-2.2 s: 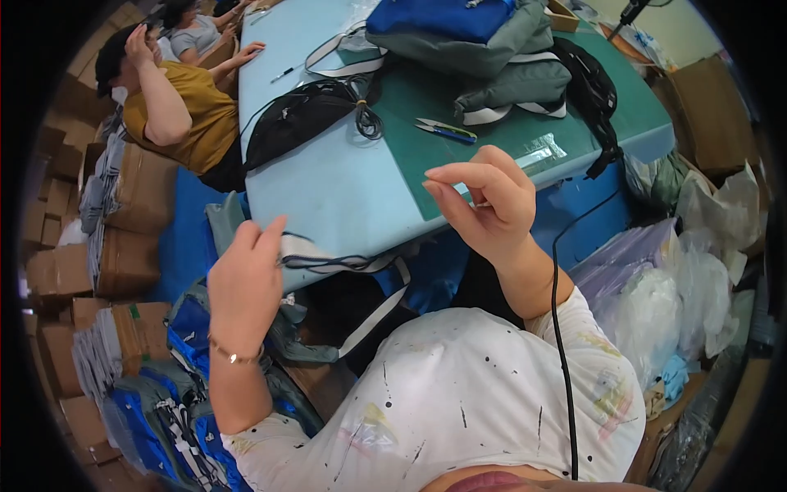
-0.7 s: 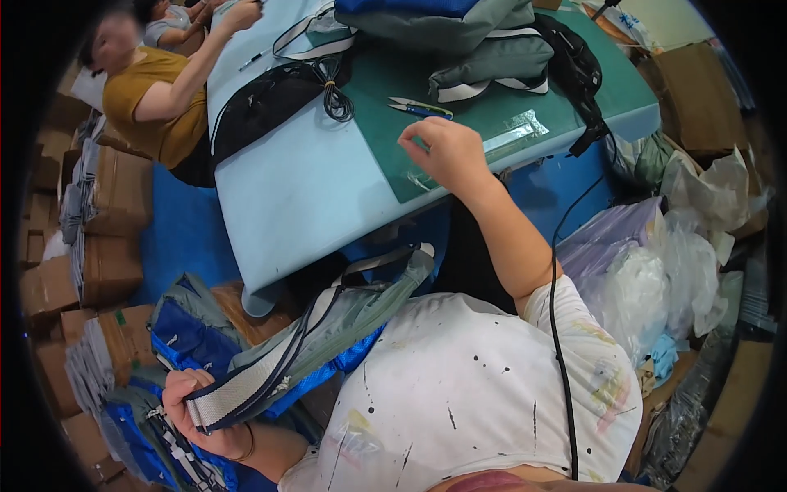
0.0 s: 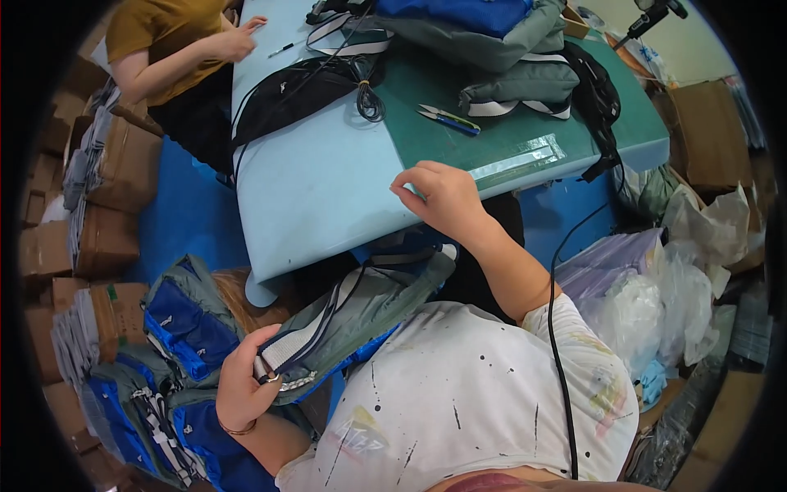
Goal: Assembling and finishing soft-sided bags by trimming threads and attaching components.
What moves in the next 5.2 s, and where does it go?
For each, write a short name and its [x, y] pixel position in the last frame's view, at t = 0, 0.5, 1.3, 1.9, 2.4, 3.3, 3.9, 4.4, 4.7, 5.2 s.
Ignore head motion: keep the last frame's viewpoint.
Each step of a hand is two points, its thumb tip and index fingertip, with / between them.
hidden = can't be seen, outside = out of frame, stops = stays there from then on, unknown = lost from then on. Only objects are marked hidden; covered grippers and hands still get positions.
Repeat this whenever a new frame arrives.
gray-green and blue bag with white shoulder strap: [357, 317] [355, 320] [325, 342] [346, 344] [354, 311] [352, 325] [347, 322] [341, 338] [344, 337] [340, 324]
left hand: [272, 378]/[273, 330] [297, 383]/[282, 337] [285, 415]/[260, 396] [304, 335]/[269, 304] [334, 265]/[328, 242] [272, 178]/[202, 145] [99, 260]/[113, 239] [328, 286]/[314, 251] [360, 291]/[341, 256] [334, 294]/[318, 261]
right hand: [399, 189]/[402, 185] [360, 191]/[362, 189] [371, 301]/[362, 299] [424, 272]/[405, 254] [389, 255]/[360, 228] [404, 236]/[387, 200] [452, 177]/[440, 158] [359, 271]/[339, 257] [371, 273]/[362, 269] [350, 269]/[342, 271]

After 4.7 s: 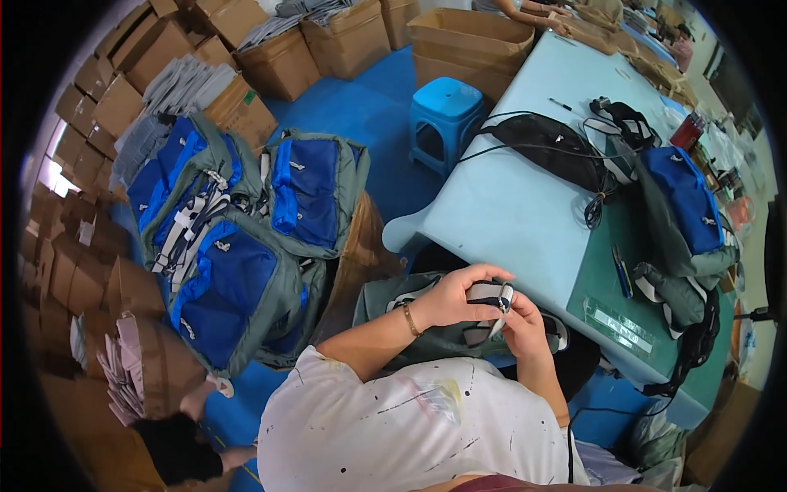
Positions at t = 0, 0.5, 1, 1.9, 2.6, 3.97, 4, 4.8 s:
gray-green and blue bag with white shoulder strap: [443, 330] [459, 320] [475, 333] [478, 337] [486, 339] [492, 334] [492, 334] [499, 335]
left hand: [496, 315]/[508, 282] [480, 299]/[491, 269] [483, 321]/[493, 274] [490, 335]/[502, 295] [484, 342]/[494, 293] [495, 314]/[509, 280] [494, 318]/[510, 283] [510, 294]/[514, 266]
right hand: [505, 311]/[500, 303] [499, 295]/[492, 291] [498, 305]/[492, 297] [497, 319]/[504, 307] [500, 322]/[507, 315] [520, 286]/[519, 276] [516, 289]/[515, 279] [525, 272]/[522, 258]

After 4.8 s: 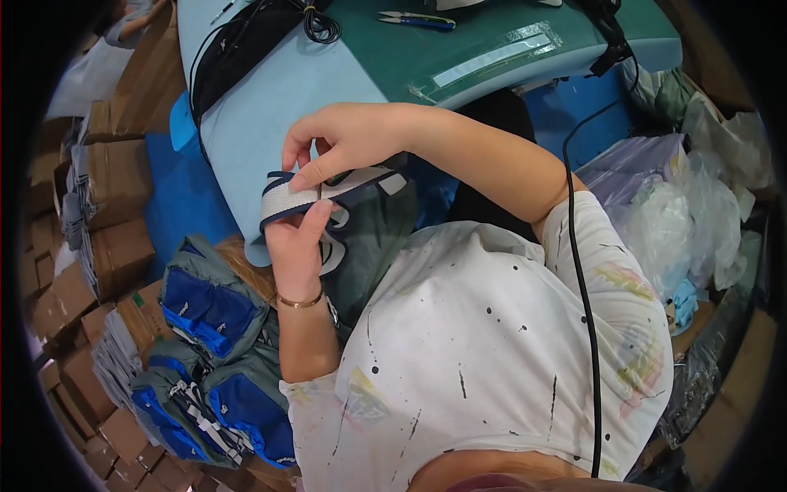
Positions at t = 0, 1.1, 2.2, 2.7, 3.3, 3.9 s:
gray-green and blue bag with white shoulder strap: [369, 240] [395, 226] [373, 234] [366, 245] [394, 218] [402, 194]
left hand: [327, 204]/[307, 176] [377, 199]/[349, 167] [314, 241]/[320, 216] [174, 373]/[161, 360] [312, 213]/[295, 143] [107, 279]/[105, 256]
right hand: [294, 191]/[292, 172] [302, 220]/[302, 187] [389, 146]/[375, 125] [456, 101]/[436, 81] [439, 133]/[434, 77] [492, 104]/[484, 57]

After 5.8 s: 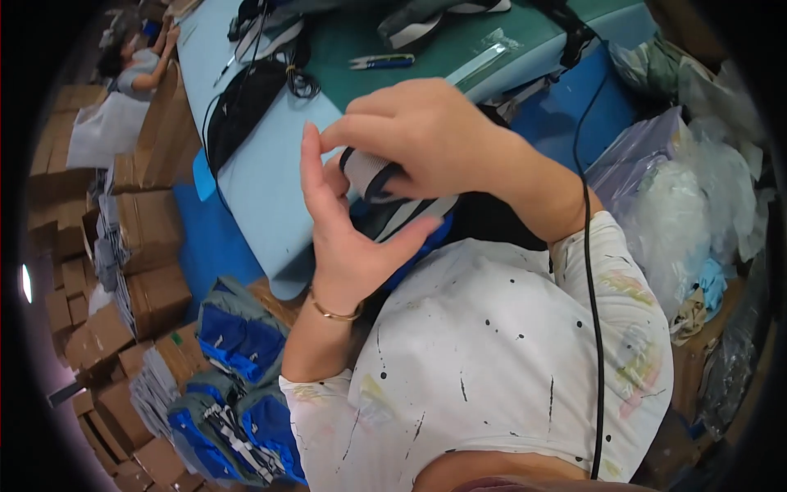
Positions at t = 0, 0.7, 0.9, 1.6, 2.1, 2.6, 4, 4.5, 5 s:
gray-green and blue bag with white shoulder strap: [406, 228] [386, 205] [377, 231] [425, 206] [427, 192] [427, 198] [443, 187] [416, 204] [440, 196]
left hand: [423, 219]/[315, 128] [195, 322]/[185, 304] [196, 433]/[172, 400] [266, 351]/[260, 318] [308, 285]/[297, 224] [317, 275]/[325, 230] [410, 254]/[431, 236] [420, 241]/[438, 227] [414, 217]/[432, 205]
right hand: [397, 156]/[342, 134] outside [446, 26]/[414, 4] [474, 3]/outside outside outside [560, 31]/outside [464, 214]/[443, 193] [411, 296]/[396, 285]

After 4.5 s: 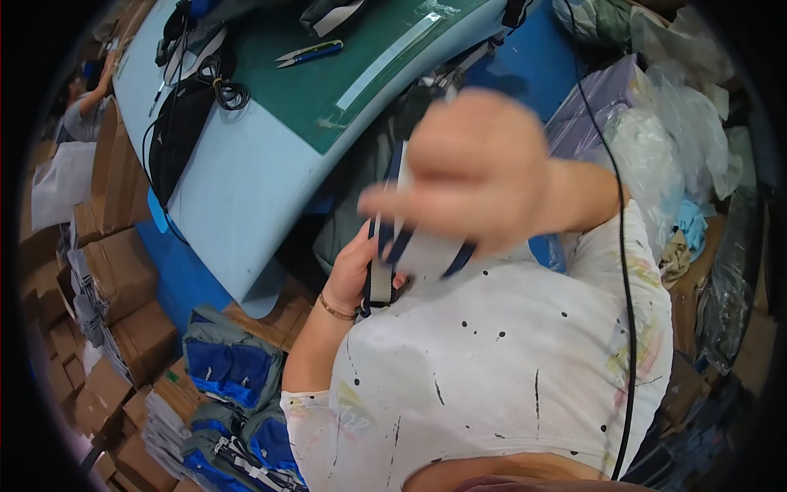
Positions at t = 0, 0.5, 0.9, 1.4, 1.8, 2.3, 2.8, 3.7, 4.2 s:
gray-green and blue bag with white shoulder strap: [363, 203] [390, 187] [398, 183] [398, 166] [379, 203] [359, 223] [355, 221] [359, 214] [361, 206]
left hand: [378, 238]/[395, 219] [368, 213]/[384, 196] [364, 194]/[391, 179] [383, 209]/[387, 179] [413, 238]/[424, 214] [394, 276]/[406, 225] [352, 293]/[388, 233] [378, 304]/[384, 257] [382, 300]/[370, 266]
right hand: [413, 209]/[383, 192] [378, 301]/[360, 293] [353, 289]/[345, 283] [393, 232]/[377, 220] [408, 157]/[385, 155] [378, 139]/[362, 143] [401, 115]/[381, 119] [425, 126]/[403, 131] [435, 122]/[413, 126]

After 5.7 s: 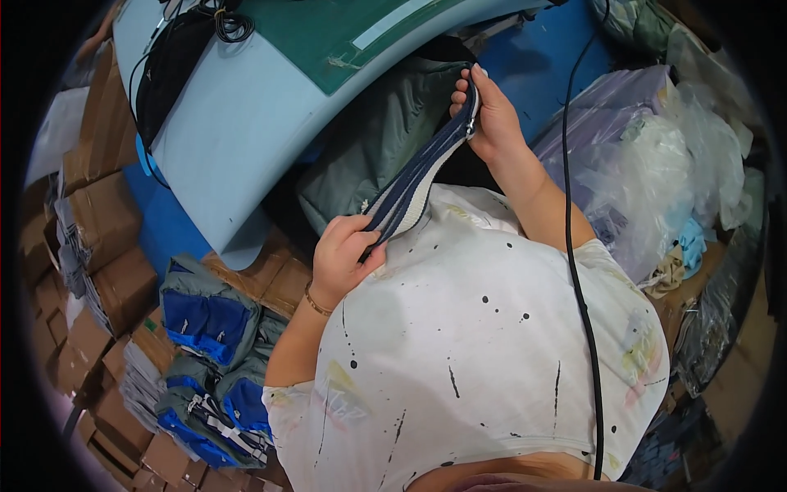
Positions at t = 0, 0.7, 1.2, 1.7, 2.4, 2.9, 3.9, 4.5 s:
gray-green and blue bag with white shoulder strap: [381, 150] [382, 148] [376, 150] [378, 139] [354, 172] [349, 182] stops
left hand: [381, 246]/[374, 235] [388, 256]/[384, 245] [388, 253]/[383, 245] [378, 259]/[379, 249] [316, 301]/[310, 289] [333, 315]/[333, 298] [341, 287]/[326, 284] [338, 269]/[321, 266]
right hand: [477, 68]/[463, 76] [467, 98]/[459, 88] [473, 102]/[455, 95] [399, 233]/[402, 217] [452, 201]/[445, 187] [432, 188]/[398, 179] [448, 210]/[449, 187] [450, 194]/[466, 180]

